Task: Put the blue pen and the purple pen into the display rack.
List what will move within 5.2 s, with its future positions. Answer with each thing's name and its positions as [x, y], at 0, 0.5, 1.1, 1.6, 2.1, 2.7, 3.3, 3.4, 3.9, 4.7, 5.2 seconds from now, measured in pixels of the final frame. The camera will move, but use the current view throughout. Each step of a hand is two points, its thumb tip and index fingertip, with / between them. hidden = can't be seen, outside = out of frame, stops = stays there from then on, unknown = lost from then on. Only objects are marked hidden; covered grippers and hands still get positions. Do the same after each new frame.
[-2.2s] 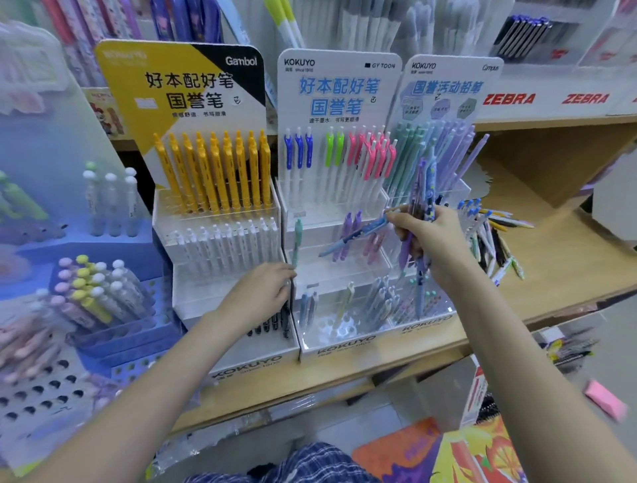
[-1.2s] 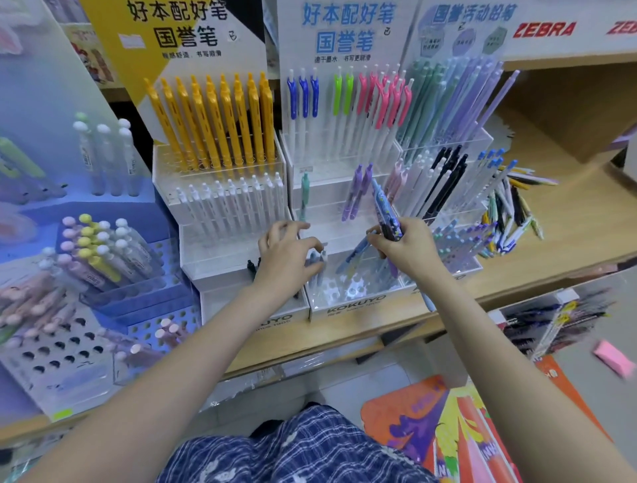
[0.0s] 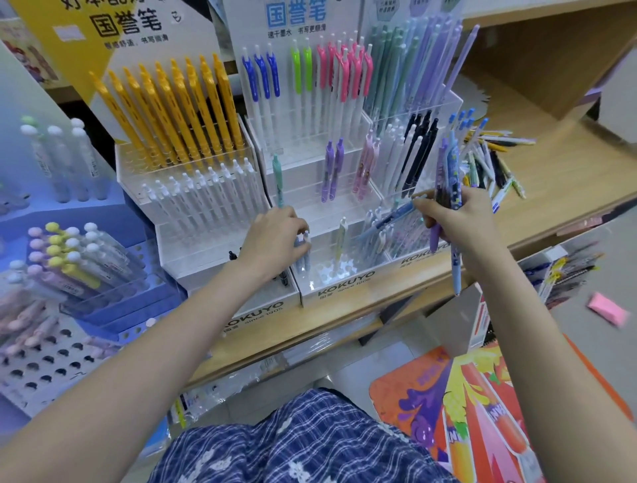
blue patterned pen: [392, 217] [418, 198] [430, 182] [420, 180] [420, 187] [386, 177] [307, 169] [306, 174] [345, 204] [324, 230] [316, 246]
bunch of blue and purple pens: [449, 204] [491, 177] [512, 159] [497, 155] [495, 163] [453, 149] [336, 129] [333, 137] [386, 167] [350, 194] [324, 215]
pale grey and white pen: [306, 249] [338, 193] [361, 216] [357, 217] [357, 236] hidden hidden hidden hidden hidden hidden
left hand: [310, 232]/[308, 224] [323, 165]/[326, 160] [364, 195]/[361, 191] [355, 197]/[355, 194] [359, 212]/[358, 208] [299, 199]/[304, 189] [273, 216]/[282, 208] [277, 220]/[284, 212] [300, 236]/[298, 229] [292, 241]/[294, 232] [293, 235]/[295, 232]
right hand: [418, 200]/[419, 205] [454, 176]/[455, 180] [469, 160]/[474, 166] [457, 157]/[460, 162] [455, 165]/[455, 169] [417, 151]/[415, 157] [320, 141]/[321, 148] [318, 147]/[322, 155] [360, 178]/[367, 189] [338, 205]/[347, 212] [321, 230]/[329, 239]

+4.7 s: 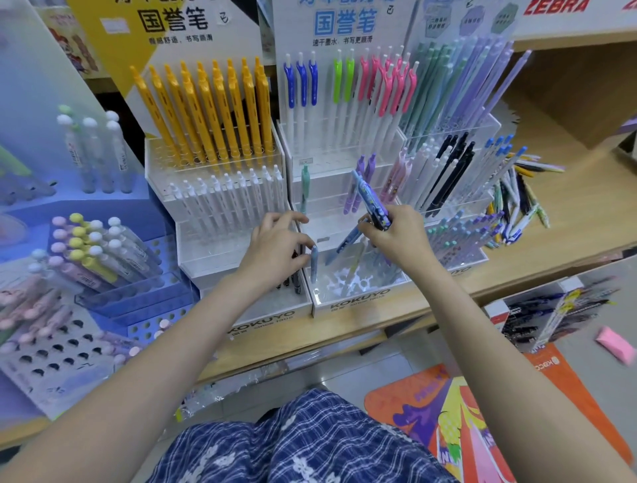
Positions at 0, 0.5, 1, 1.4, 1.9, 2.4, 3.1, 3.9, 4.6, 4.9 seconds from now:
blue patterned pen: [345, 244] [335, 259] [330, 262] [330, 262] [330, 262] [330, 262] [330, 262] [330, 262] hidden hidden
bunch of blue and purple pens: [376, 211] [348, 230] [373, 221] [388, 192] [415, 151] [353, 158] [343, 221] [341, 219] [343, 243] [339, 245]
purple pen: hidden hidden [349, 230] [334, 202] [371, 189] [352, 195] [361, 182] stops
light blue patterned pen: hidden hidden hidden hidden hidden hidden [328, 193] [331, 221] [325, 265] [323, 268]
left hand: [311, 252]/[315, 242] [313, 246]/[315, 243] [313, 227]/[324, 226] [311, 241]/[317, 244] [303, 232]/[316, 218] [297, 230]/[315, 218] [309, 166]/[309, 160] [332, 212]/[326, 216] [286, 241]/[299, 225] [285, 241]/[299, 224]
right hand: [363, 221]/[371, 228] [342, 244]/[350, 255] [350, 197]/[338, 212] [353, 173]/[352, 186] [386, 162]/[396, 168] [350, 171]/[360, 176] [325, 243]/[355, 247] [332, 227]/[347, 226] [332, 247]/[340, 257] [331, 248]/[342, 263]

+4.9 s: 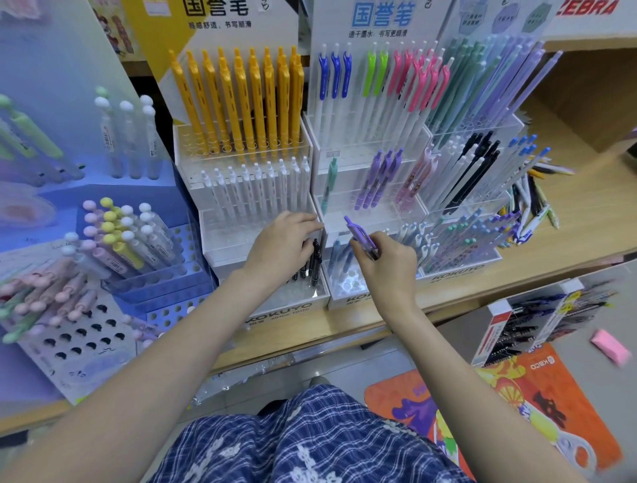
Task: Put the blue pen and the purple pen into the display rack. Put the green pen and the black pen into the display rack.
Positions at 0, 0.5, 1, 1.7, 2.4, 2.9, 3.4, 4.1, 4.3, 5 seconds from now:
purple pen: hidden hidden [421, 186] [391, 188] [394, 189] [394, 189] [394, 189] [394, 189] [394, 189] hidden
light blue patterned pen: hidden hidden [403, 248] [405, 229] [406, 210] [386, 241] [356, 264] [354, 255] [354, 255] hidden
pile of assorted pens: [532, 199] [532, 199] [532, 199] [532, 199] [532, 199] [532, 199] [532, 199] [532, 199] [532, 199] [502, 184]
left hand: [309, 233]/[322, 217] [312, 235]/[323, 217] [375, 221]/[379, 221] [322, 221]/[332, 213] [378, 229]/[388, 219] [314, 237]/[325, 219] [309, 237]/[326, 218] [531, 224]/[527, 222] [545, 224]/[543, 220] [518, 215]/[500, 196]
right hand: [354, 241]/[367, 257] [345, 249]/[357, 261] [408, 155]/[400, 192] [389, 184]/[394, 193] [436, 163]/[430, 155] [382, 227]/[400, 234] [355, 256]/[367, 264] [555, 251]/[552, 246] [552, 248]/[559, 232] [552, 188]/[548, 172]

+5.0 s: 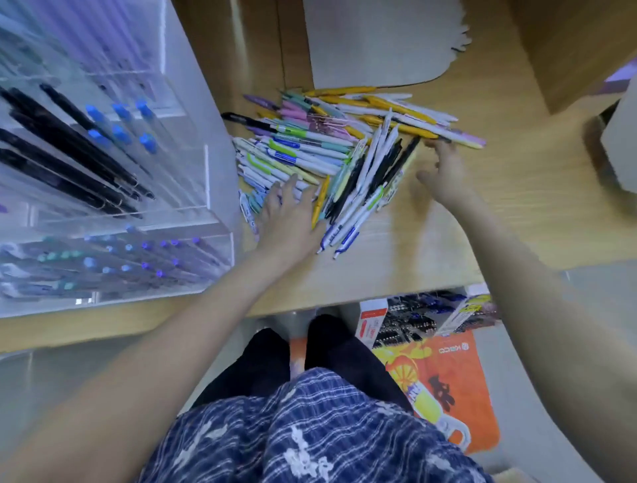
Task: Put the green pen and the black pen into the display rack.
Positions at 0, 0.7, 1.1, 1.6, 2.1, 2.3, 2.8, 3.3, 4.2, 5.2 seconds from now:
pile of assorted pens: [333, 159] [328, 153] [320, 158] [322, 158] [324, 160] [325, 157] [326, 155] [314, 156] [320, 154] [300, 198]
bunch of white, black and pale yellow pens: hidden hidden hidden hidden hidden [412, 231] [412, 191] [347, 145] [423, 188] outside
white pen with blue clip: [356, 229] [356, 229] [356, 229] [356, 229] [356, 229] [363, 225] hidden hidden hidden outside
black pen: hidden hidden hidden hidden hidden hidden hidden [345, 203] [363, 200] outside
white pen with green clip: hidden hidden [355, 204] [347, 207] [340, 209] [341, 213] [338, 214] [333, 226] [342, 223] outside
left hand: [321, 216]/[311, 181] [366, 231]/[370, 196] [353, 238]/[356, 204] [334, 250]/[330, 210] [332, 249]/[327, 228] [325, 247]/[327, 234] [320, 237]/[320, 215] [305, 239]/[302, 221] [330, 236]/[318, 227] outside
right hand: [421, 172]/[429, 143] [397, 161]/[399, 136] [373, 150]/[376, 128] [378, 220]/[380, 178] [392, 233]/[395, 214] [433, 258]/[430, 234] [416, 203]/[413, 204] [325, 156]/[358, 145] [400, 190]/[408, 192] outside

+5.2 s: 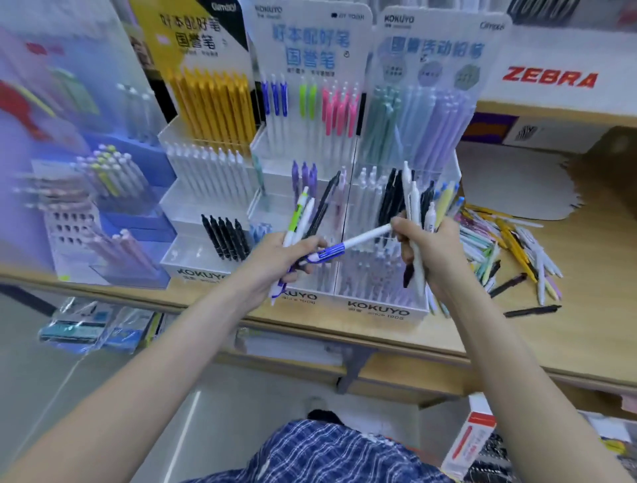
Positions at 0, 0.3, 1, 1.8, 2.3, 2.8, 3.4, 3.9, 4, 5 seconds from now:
bunch of white, black and pale yellow pens: [418, 229] [373, 180] [254, 128] [294, 84] [295, 104] [258, 154] [227, 208] [197, 199] stops
white pen with blue clip: [348, 244] [300, 171] [226, 125] [279, 103] [288, 115] stops
black pen: [320, 214] [265, 122] [245, 36] [218, 122] [219, 111] [240, 135] [240, 243] [212, 237] stops
white pen with green clip: [293, 227] [226, 140] [181, 44] [170, 79] [153, 61] [149, 88] [183, 194] [174, 192] [173, 194] [155, 183]
white pen with blue clip: [297, 239] [237, 155] [194, 47] [184, 88] [170, 69] [166, 97] [191, 202] [185, 200] [183, 201] [167, 189]
left hand: [318, 239]/[327, 247] [257, 151]/[264, 154] [208, 59]/[213, 67] [185, 95]/[183, 102] [181, 83]/[179, 85] [179, 119]/[175, 107] [179, 205]/[182, 204] [167, 206]/[173, 203] [166, 206]/[173, 202] [163, 195]/[156, 207]
right hand: [393, 221]/[399, 228] [349, 177]/[353, 186] [226, 118]/[229, 122] [277, 92]/[280, 102] [279, 114]/[287, 127] [248, 119]/[250, 132] [220, 218]/[221, 223] [194, 219]/[196, 215] [195, 217]/[197, 213] [186, 202]/[195, 214]

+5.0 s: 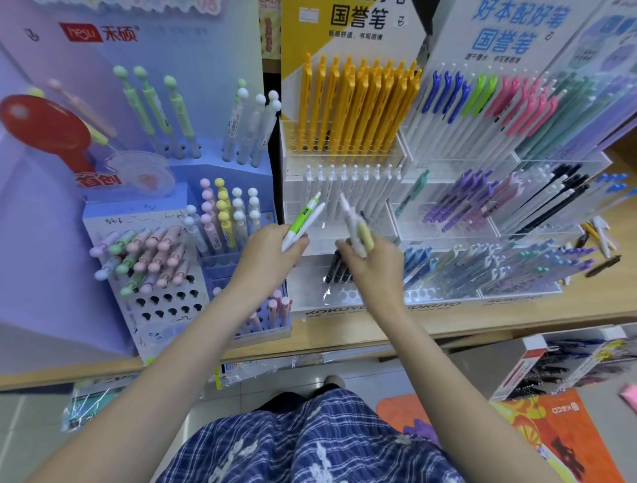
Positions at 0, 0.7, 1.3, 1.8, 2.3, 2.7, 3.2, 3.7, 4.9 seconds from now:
bunch of white, black and pale yellow pens: [357, 229] [485, 184] [559, 54] [538, 54] [501, 74] [504, 129] [524, 139] [584, 61] [494, 97]
black pen: [343, 267] [382, 272] stops
white pen with green clip: [301, 221] [413, 167] [512, 92] [510, 92] [479, 100] [506, 90] [506, 90] [506, 90] hidden
white pen with blue clip: [307, 225] [394, 144] [407, 148] [406, 145] [407, 144] [434, 133] [441, 163] [537, 79] [464, 101]
left hand: [305, 234]/[296, 250] [405, 170]/[404, 164] [409, 143]/[404, 134] [409, 139]/[403, 132] [409, 137]/[403, 131] [438, 136]/[437, 127] [405, 123]/[417, 119] [411, 149]/[410, 141] [390, 155]/[399, 147]
right hand: [338, 238]/[348, 249] [456, 165]/[452, 162] [543, 65]/[543, 76] [525, 72]/[544, 76] [486, 91]/[497, 95] [468, 112]/[462, 126] [478, 156]/[484, 157] [525, 74]/[532, 77] [461, 98]/[461, 125]

